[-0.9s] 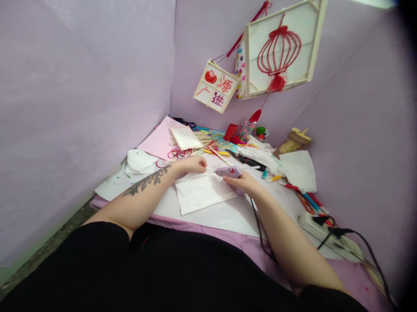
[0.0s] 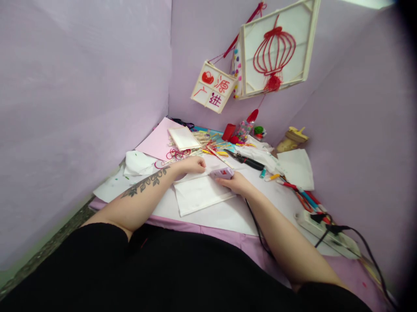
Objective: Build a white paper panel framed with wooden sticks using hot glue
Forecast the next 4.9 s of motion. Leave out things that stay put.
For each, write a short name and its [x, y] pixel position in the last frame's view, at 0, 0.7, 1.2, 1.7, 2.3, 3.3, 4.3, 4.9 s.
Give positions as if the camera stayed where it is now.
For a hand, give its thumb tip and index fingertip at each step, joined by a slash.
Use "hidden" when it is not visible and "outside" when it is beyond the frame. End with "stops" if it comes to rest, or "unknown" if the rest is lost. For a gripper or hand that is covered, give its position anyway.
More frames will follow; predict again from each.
lilac hot glue gun: [223, 173] [224, 173] [227, 172] [231, 173] [233, 173] [242, 165] hidden hidden
right hand: [218, 180]/[217, 178] [218, 180]/[219, 178] [221, 179]/[224, 181] [223, 178]/[231, 185] [225, 177]/[233, 184] [233, 165]/[233, 170] [249, 175]/[243, 159] [212, 170]/[209, 171]

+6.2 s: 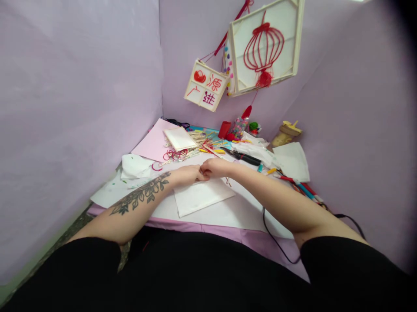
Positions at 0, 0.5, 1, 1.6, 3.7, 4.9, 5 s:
right hand: [207, 174]/[205, 176] [207, 175]/[205, 175] [206, 176]/[204, 175] [212, 171]/[209, 172] [224, 177]/[217, 177] [212, 177]/[211, 177] [212, 178]/[211, 177]

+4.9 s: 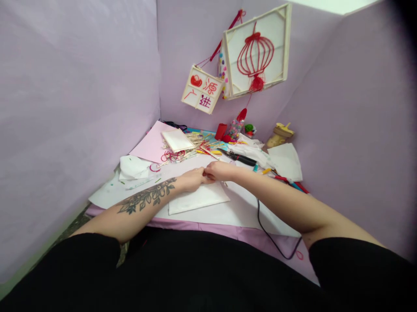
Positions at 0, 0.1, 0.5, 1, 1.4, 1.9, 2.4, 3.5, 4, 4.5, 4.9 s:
left hand: [210, 184]/[210, 180] [210, 184]/[210, 181] [215, 179]/[207, 178] [212, 182]/[207, 178] [210, 184]/[211, 182] [210, 183]/[209, 177] [211, 182]/[207, 177] [214, 180]/[206, 178] [211, 181]/[207, 177] [201, 171]/[205, 173] [209, 175]/[208, 176]
right hand: [209, 177]/[208, 177] [209, 178]/[208, 177] [214, 175]/[213, 177] [214, 176]/[213, 175] [214, 175]/[213, 175] [211, 177]/[210, 178] [210, 176]/[208, 177] [212, 176]/[213, 177] [210, 178]/[207, 176] [214, 183]/[208, 178] [205, 202]/[203, 184]

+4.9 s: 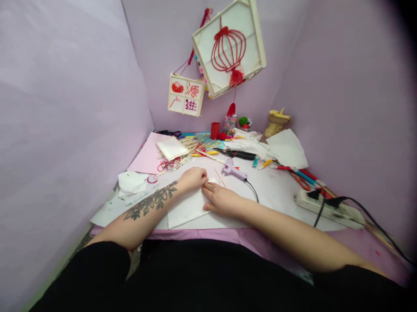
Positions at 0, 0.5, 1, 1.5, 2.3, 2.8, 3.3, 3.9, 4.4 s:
white paper panel with stick frame: [192, 205] [194, 191] [193, 189] [193, 190] [190, 190] [190, 193] [191, 195] [194, 194] [194, 192]
left hand: [206, 179]/[205, 180] [205, 175]/[204, 177] [202, 175]/[200, 177] [202, 175]/[200, 176] [171, 177]/[173, 179] [181, 176]/[182, 178] [181, 182]/[185, 182] [182, 186]/[182, 183] [179, 182]/[180, 184]
right hand: [203, 208]/[200, 189] [213, 172]/[211, 174] [209, 173]/[208, 174] [209, 173]/[208, 175] [209, 174]/[209, 176] [198, 203]/[191, 188] [201, 204]/[192, 191] [215, 175]/[215, 172] [233, 179]/[235, 169]

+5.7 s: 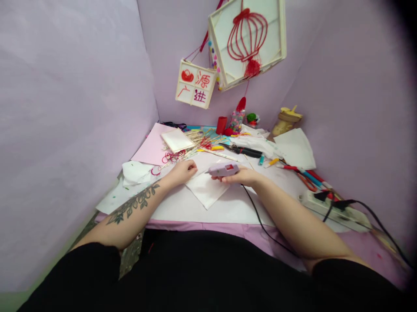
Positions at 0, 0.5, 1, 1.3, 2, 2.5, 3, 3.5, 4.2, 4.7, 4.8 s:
lilac hot glue gun: [224, 169] [214, 173] [213, 172] [213, 171] [216, 170] [222, 167] [226, 164] [230, 162] stops
left hand: [196, 170]/[196, 172] [192, 171]/[193, 173] [192, 171]/[193, 173] [192, 172]/[193, 173] [192, 172]/[193, 174] [199, 171]/[201, 172] [200, 179]/[206, 178] [196, 177]/[206, 174] [199, 181]/[204, 174] [199, 179]/[202, 173] [194, 189]/[196, 180]
right hand: [223, 183]/[216, 178] [210, 182]/[209, 177] unknown

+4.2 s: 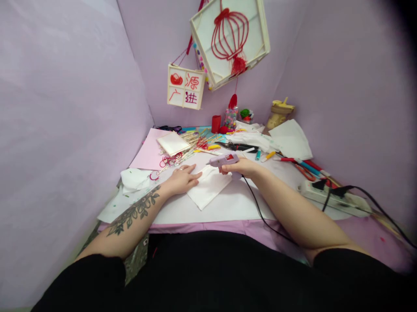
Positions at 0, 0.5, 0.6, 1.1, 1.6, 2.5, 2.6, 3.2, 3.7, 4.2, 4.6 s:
lilac hot glue gun: [225, 160] [225, 161] [225, 161] [220, 166] [200, 179] [197, 180] [197, 180] [201, 175] [204, 174] [205, 176] [214, 176]
left hand: [197, 182]/[202, 174] [196, 181]/[200, 174] [193, 191]/[194, 181] [187, 180]/[188, 183] [184, 175]/[184, 176] [184, 176]/[185, 177] [184, 176]/[185, 177] [183, 177]/[184, 178] [183, 176]/[184, 178] [184, 176]/[185, 178] [188, 174]/[188, 178]
right hand: [221, 170]/[221, 171] [221, 171]/[221, 170] [221, 171]/[221, 170] [216, 177]/[215, 174] [197, 188]/[200, 185] [194, 189]/[199, 186] [194, 189]/[199, 186] [197, 184]/[198, 180] [201, 183]/[201, 178] [202, 187]/[200, 180] [214, 186]/[210, 183]

